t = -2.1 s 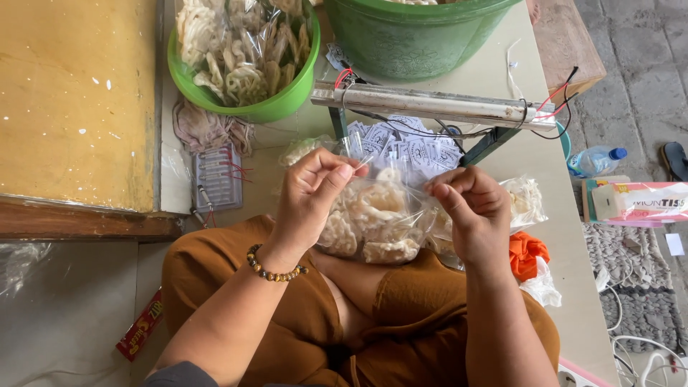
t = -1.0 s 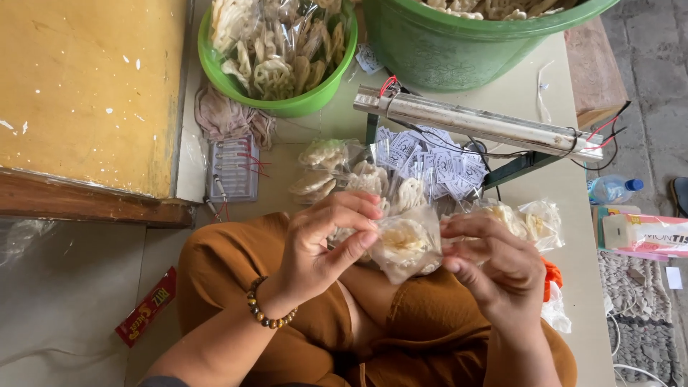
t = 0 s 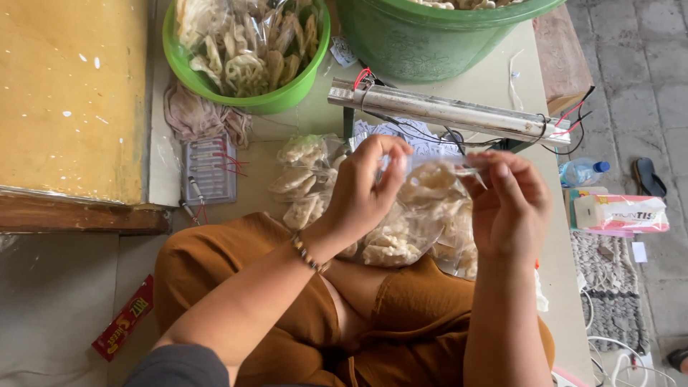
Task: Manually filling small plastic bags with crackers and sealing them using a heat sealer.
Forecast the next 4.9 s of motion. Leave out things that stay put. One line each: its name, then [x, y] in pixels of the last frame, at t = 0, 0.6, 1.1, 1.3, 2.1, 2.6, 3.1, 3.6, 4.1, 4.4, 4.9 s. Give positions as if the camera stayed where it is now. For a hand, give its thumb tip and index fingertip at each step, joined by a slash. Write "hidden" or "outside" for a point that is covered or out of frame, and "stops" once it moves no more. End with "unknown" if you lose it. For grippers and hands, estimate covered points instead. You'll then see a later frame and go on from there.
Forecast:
clear bag of crackers: [430, 188] [427, 181] [424, 177] [424, 177] [404, 173] [403, 173] [398, 173] [378, 168] [375, 169] [367, 163] [361, 162]
left hand: [406, 155]/[407, 157] [396, 112]/[398, 118] [394, 109]/[393, 114] [392, 109]/[391, 115] [375, 106]/[373, 111] [375, 107]/[375, 111] [367, 106]/[366, 111] [348, 104]/[348, 111] [343, 103]/[343, 112] [335, 100]/[335, 109] [328, 97]/[327, 106]
right hand: [500, 166]/[494, 164] [482, 126]/[480, 135] [481, 122]/[479, 132] [479, 123]/[478, 132] [461, 122]/[460, 132] [460, 123]/[460, 131] [451, 123]/[451, 132] [431, 123]/[430, 133] [426, 121]/[427, 133] [419, 118]/[420, 129] [413, 116]/[414, 127]

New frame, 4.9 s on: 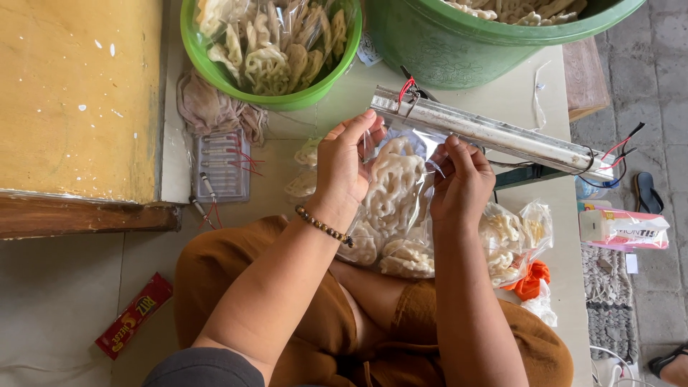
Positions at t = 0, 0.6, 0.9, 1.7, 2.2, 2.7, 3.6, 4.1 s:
clear bag of crackers: [396, 183] [391, 183] [391, 181] [396, 186] [415, 193] [414, 233] outside outside
left hand: [370, 110]/[366, 119] [362, 109]/[359, 116] [361, 108]/[359, 115] [371, 112]/[367, 118] [390, 117]/[385, 124] [393, 190]/[394, 186] [356, 356]/[357, 342] [384, 371]/[387, 364]
right hand: [457, 139]/[456, 149] [450, 137]/[449, 147] [450, 136]/[448, 146] [459, 140]/[456, 151] [474, 149]/[474, 159] [484, 209]/[487, 198] [462, 345]/[465, 345] [421, 357]/[419, 352]

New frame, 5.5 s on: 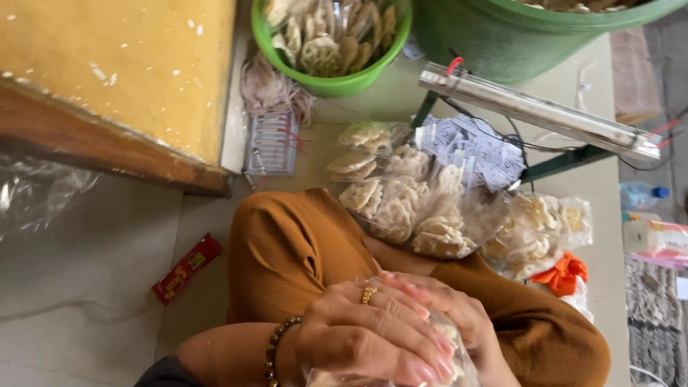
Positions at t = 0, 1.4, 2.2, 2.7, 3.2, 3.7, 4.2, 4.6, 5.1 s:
clear bag of crackers: [414, 355] [65, 312] stops
clear bag of crackers: [443, 230] [424, 231] [440, 209] [446, 201] [449, 201] [456, 197] [451, 209] [450, 207] [469, 189]
left hand: [418, 382]/[408, 371] [442, 218]/[448, 167] [450, 179]/[450, 146] [430, 170]/[431, 171] [432, 173]/[445, 156] [443, 159]/[455, 120] [436, 174]/[431, 170] [435, 166]/[448, 155] [475, 103]/[473, 111]
right hand: [418, 345]/[403, 287] [509, 204]/[506, 174] [492, 223]/[499, 218] [513, 205]/[513, 205] [501, 215]/[513, 200] [516, 214]/[552, 183] [517, 219]/[523, 213] [510, 226]/[520, 214] [554, 141]/[554, 137]

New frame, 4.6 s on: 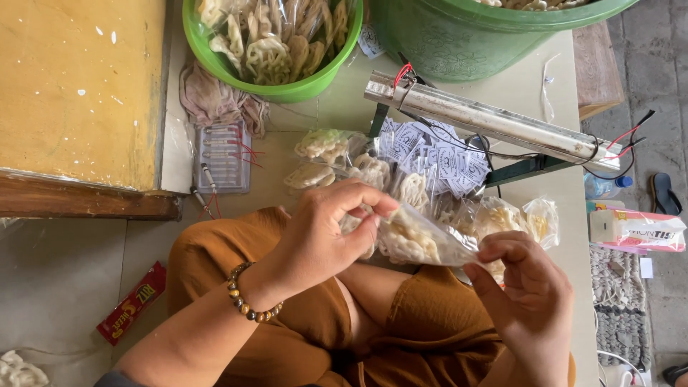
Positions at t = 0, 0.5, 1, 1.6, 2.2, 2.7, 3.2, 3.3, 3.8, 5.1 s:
clear bag of crackers: [417, 236] [441, 207] [427, 189] [423, 188] [421, 189] [419, 189] [404, 184] [405, 183] [400, 184] [391, 183]
left hand: [381, 222]/[393, 212] [430, 134]/[429, 140] [414, 109]/[413, 113] [409, 108]/[407, 113] [405, 106]/[402, 112] [401, 105]/[399, 112] [387, 99]/[384, 105] [387, 98]/[383, 105] [377, 98]/[374, 105] [367, 98]/[363, 103]
right hand: [474, 273]/[483, 262] [522, 168]/[521, 163] [507, 138]/[502, 146] [502, 135]/[497, 140] [498, 133]/[493, 140] [495, 134]/[490, 140] [481, 132]/[477, 138] [481, 131]/[476, 139] [471, 129]/[468, 137] [461, 127]/[459, 136]

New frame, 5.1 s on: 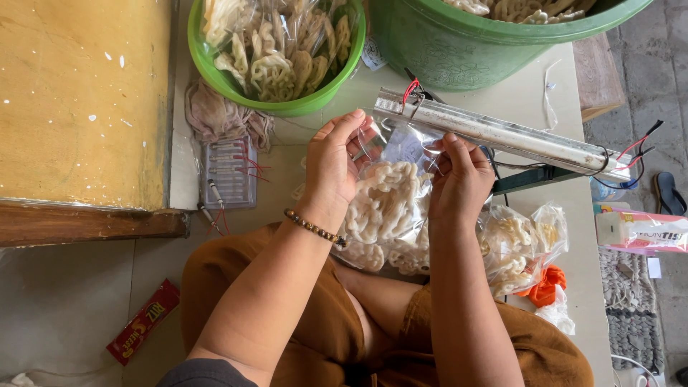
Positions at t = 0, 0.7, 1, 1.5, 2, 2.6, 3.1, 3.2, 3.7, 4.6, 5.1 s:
clear bag of crackers: [388, 196] [374, 286] [369, 332] [374, 349] [368, 359] outside hidden hidden hidden hidden hidden
clear bag of crackers: [411, 258] [411, 258] [411, 258] [411, 258] [411, 258] [411, 258] [411, 258] [411, 258] [422, 257] [394, 299] [398, 287]
left hand: [360, 112]/[357, 117] [368, 246]/[370, 240] [362, 300]/[366, 290] [344, 318]/[346, 310] outside/[312, 291] outside outside [20, 327]/[65, 273] [412, 306]/[412, 217] [384, 299]/[397, 293] [363, 272]/[352, 269]
right hand: [455, 137]/[453, 146] [406, 247]/[398, 239] [396, 287]/[391, 281] [441, 304]/[446, 302] outside/[386, 301] outside/[356, 361] [416, 246]/[423, 206] [430, 233]/[438, 193] [456, 335]/[456, 328] [467, 316]/[463, 303] [466, 300]/[478, 294]

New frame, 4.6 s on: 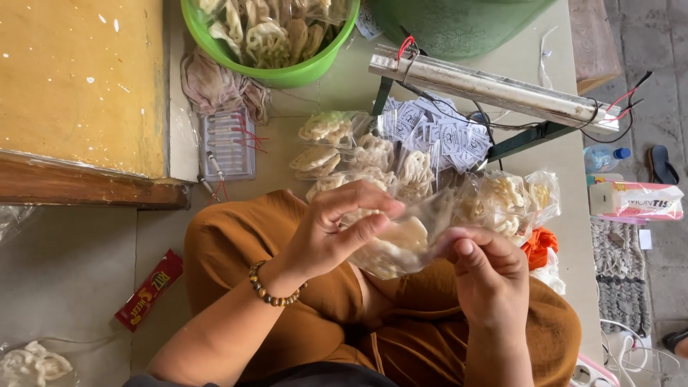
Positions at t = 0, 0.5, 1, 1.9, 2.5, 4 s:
clear bag of crackers: [396, 241] [398, 228] [429, 170] [429, 153] [425, 153] [405, 144]
left hand: [386, 226]/[398, 221] [366, 207]/[356, 202] [395, 151]/[397, 146] [408, 78]/[408, 84] [402, 73]/[401, 81] [372, 68]/[371, 75]
right hand: [464, 248]/[461, 235] [463, 239]/[475, 232] [474, 185]/[482, 175] [502, 100]/[497, 106] [495, 100]/[492, 106] [465, 93]/[465, 104]

